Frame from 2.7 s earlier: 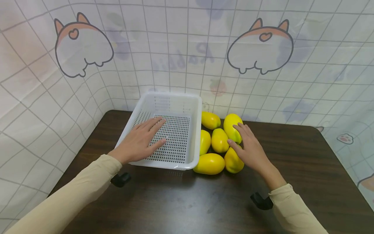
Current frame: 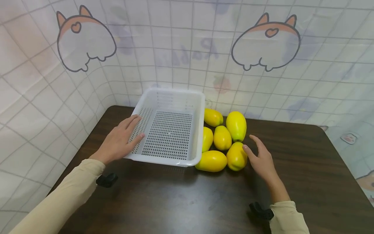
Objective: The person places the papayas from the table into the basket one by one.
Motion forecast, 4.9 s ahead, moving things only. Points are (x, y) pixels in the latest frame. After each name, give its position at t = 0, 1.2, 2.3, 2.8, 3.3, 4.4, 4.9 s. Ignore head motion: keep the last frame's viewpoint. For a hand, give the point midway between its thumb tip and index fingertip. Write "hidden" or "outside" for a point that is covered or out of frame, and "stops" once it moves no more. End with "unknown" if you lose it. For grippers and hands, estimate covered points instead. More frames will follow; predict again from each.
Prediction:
left hand: (144, 126) (133, 122) (131, 125) stops
right hand: (244, 139) (244, 143) (242, 144) (239, 145) (237, 146) (241, 143) (238, 139)

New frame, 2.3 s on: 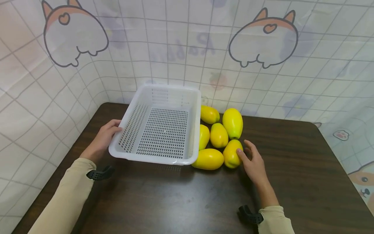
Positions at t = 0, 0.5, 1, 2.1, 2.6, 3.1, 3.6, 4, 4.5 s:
yellow papaya: (233, 154) (233, 154) (233, 154) (236, 151) (234, 148) (223, 140) (212, 135) (206, 132) (199, 130)
right hand: (238, 142) (236, 143) (233, 144) (238, 141) (235, 137) (225, 131) (213, 126) (208, 123) (200, 121)

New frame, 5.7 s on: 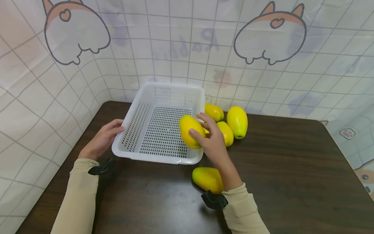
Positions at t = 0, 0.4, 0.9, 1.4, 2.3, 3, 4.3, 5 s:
yellow papaya: (192, 132) (187, 134) (182, 140) (163, 144) stops
right hand: (192, 121) (187, 123) (181, 130) (186, 129) (204, 130) (215, 138) (217, 154) (214, 163)

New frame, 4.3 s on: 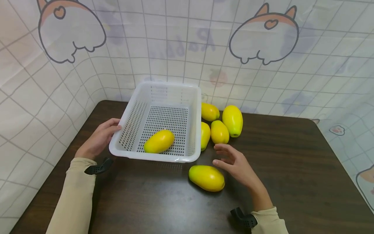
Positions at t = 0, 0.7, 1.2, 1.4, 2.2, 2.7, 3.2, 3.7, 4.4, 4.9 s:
yellow papaya: (207, 178) (207, 178) (207, 179) (206, 179) (210, 175) (214, 170) (216, 169) (218, 166) (221, 161) (219, 155)
right hand: (213, 152) (210, 161) (210, 167) (209, 169) (211, 169) (216, 165) (218, 163) (221, 160) (224, 156) (222, 151)

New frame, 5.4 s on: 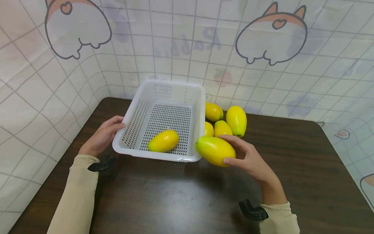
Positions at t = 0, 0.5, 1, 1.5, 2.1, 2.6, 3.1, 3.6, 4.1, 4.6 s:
yellow papaya: (216, 151) (210, 146) (206, 140) (202, 138) (198, 135) (192, 135) (183, 125) stops
right hand: (220, 147) (214, 143) (210, 137) (205, 134) (202, 131) (197, 131) (199, 130) (203, 129) (210, 127) (217, 125)

